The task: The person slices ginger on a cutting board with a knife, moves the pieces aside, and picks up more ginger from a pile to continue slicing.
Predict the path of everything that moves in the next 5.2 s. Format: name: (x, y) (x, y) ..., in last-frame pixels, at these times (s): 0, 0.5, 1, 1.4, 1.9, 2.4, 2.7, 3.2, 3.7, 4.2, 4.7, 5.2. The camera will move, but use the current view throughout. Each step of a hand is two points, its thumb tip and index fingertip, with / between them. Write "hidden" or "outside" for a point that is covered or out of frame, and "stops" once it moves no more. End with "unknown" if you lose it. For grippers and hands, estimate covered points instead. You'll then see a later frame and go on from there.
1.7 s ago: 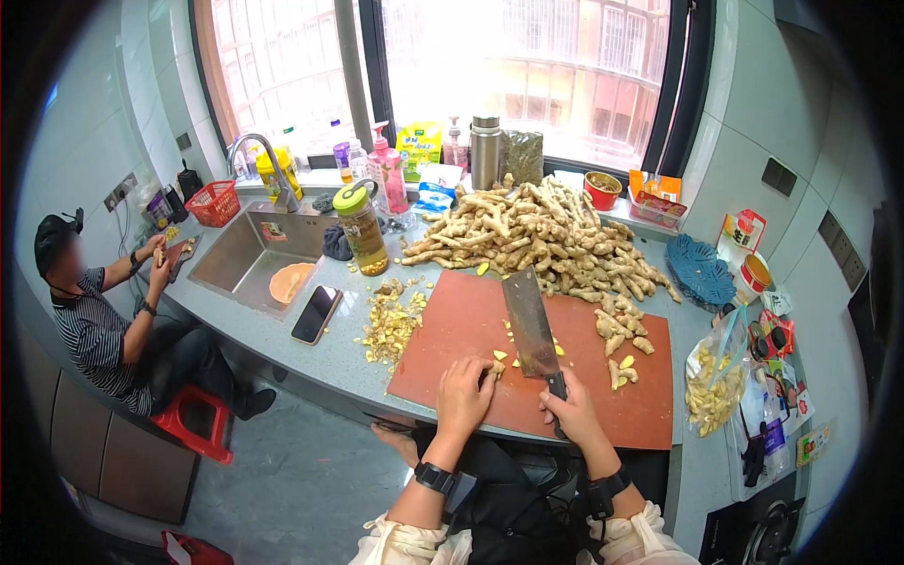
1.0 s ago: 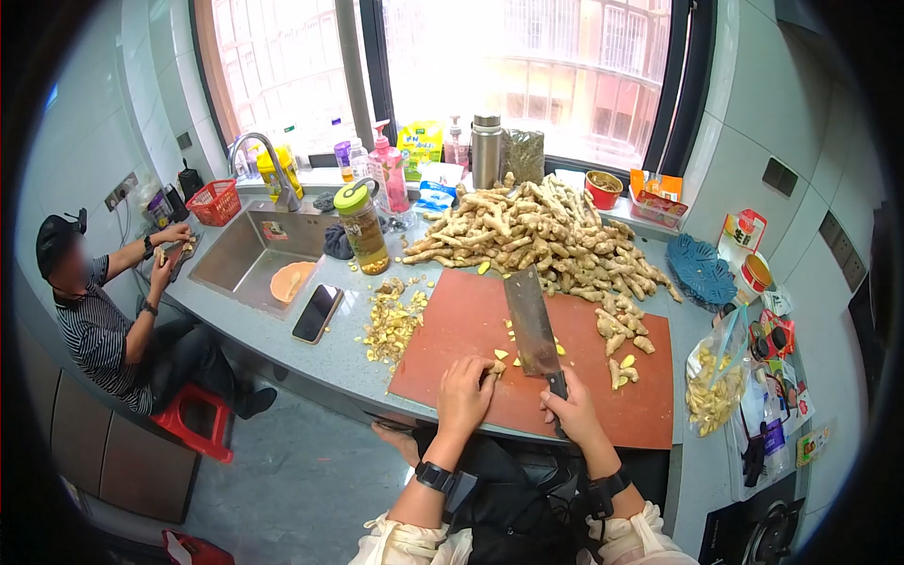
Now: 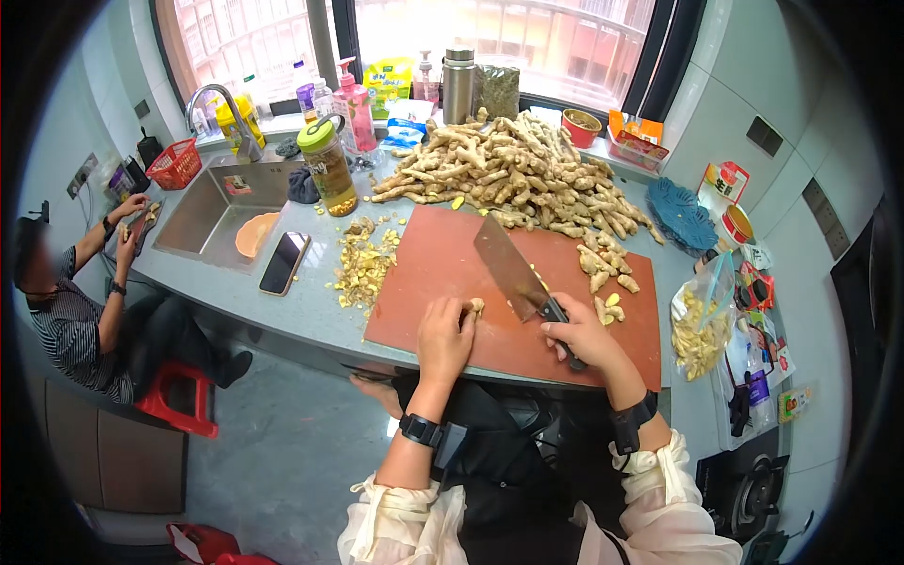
steel cleaver with black handle: (514, 274) (492, 282) (487, 287) (464, 279) (489, 275) (482, 283) (472, 283) (459, 277) (486, 284) (478, 291) (461, 279) (470, 284)
right hand: (542, 330)/(534, 308) (539, 342)/(532, 320) (538, 342)/(532, 314) (511, 330)/(514, 311) (536, 337)/(533, 319) (531, 341)/(529, 318) (525, 338)/(530, 318) (508, 331)/(513, 313) (537, 345)/(538, 325) (529, 345)/(530, 321) (513, 334)/(517, 315) (520, 339)/(526, 323)

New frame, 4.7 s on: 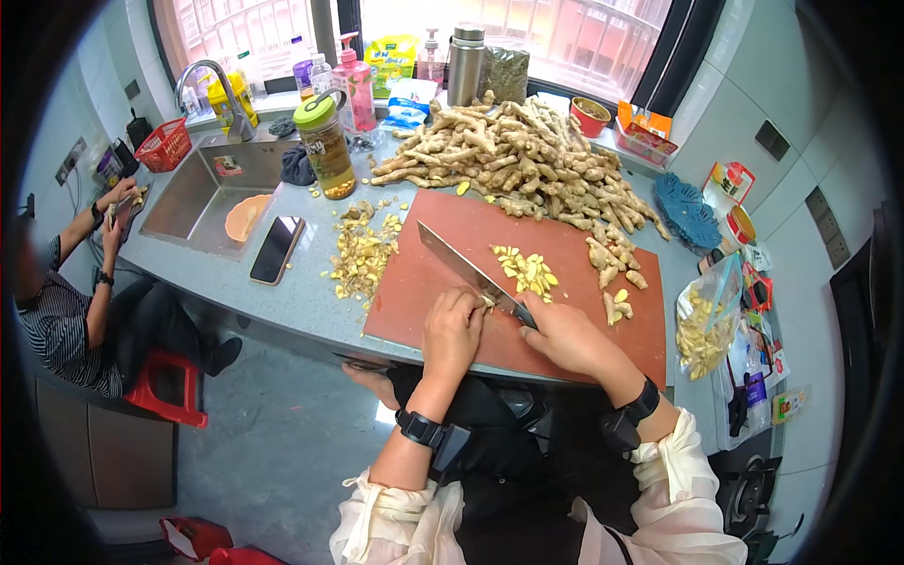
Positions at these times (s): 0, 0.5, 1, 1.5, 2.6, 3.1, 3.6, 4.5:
steel cleaver with black handle: (470, 271) (480, 277) (507, 249) (517, 280) (553, 301) (542, 318) (548, 306) (524, 303)
small ginger piece: (486, 301) (487, 301) (482, 303) (483, 303) (491, 304) (461, 298) (488, 309) (489, 308)
left hand: (480, 309)/(476, 306) (480, 307)/(476, 305) (481, 307)/(475, 306) (470, 303)/(465, 300) (481, 318)/(472, 299) (461, 309)/(455, 296) (485, 324)/(480, 314) (488, 320)/(485, 314)
right hand: (525, 331)/(529, 311) (532, 336)/(538, 320) (540, 314)/(538, 306) (562, 340)/(556, 307) (593, 361)/(582, 333) (591, 372)/(578, 345) (592, 370)/(585, 341) (577, 366)/(573, 336)

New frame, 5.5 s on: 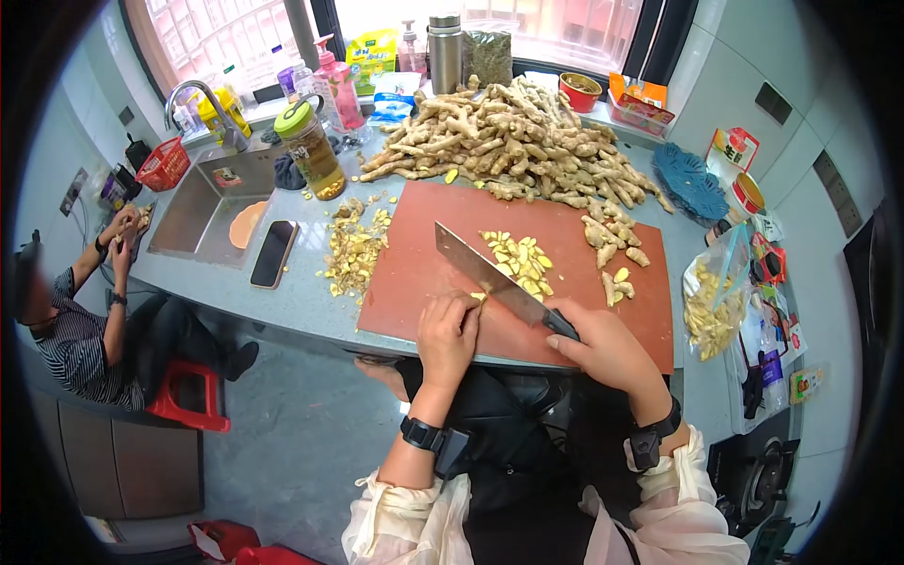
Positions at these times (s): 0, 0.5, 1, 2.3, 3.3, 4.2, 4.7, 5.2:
steel cleaver with black handle: (494, 278) (489, 283) (484, 269) (478, 269) (505, 247) stops
right hand: (551, 341)/(551, 314) (546, 342)/(547, 320) (535, 331)/(542, 314) (531, 331)/(538, 315) (537, 316)/(533, 288) stops

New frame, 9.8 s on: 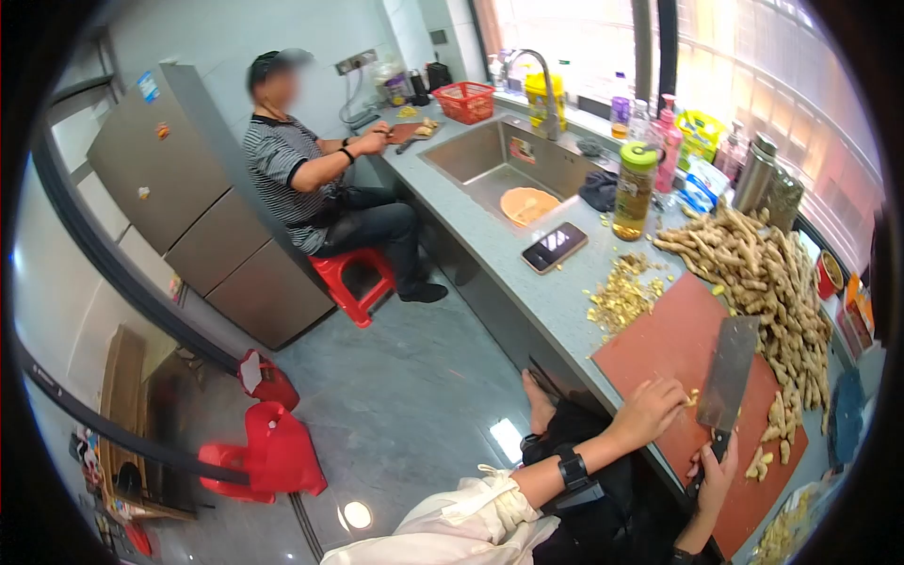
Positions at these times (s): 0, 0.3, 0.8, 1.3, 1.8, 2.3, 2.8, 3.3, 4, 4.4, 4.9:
steel cleaver with black handle: (727, 379) (730, 380) (719, 384) (719, 385) (712, 383) (708, 379) (704, 371) (712, 374) (715, 372) (709, 378) (699, 361)
right hand: (707, 446)/(721, 423) (706, 447)/(716, 426) (705, 459)/(713, 435) (708, 462)/(717, 437) (704, 461)/(712, 437) (703, 452)/(708, 444) (699, 442)/(702, 431) (704, 451)/(708, 431) (707, 450)/(711, 429) (703, 453)/(708, 443) (694, 432)/(703, 420)

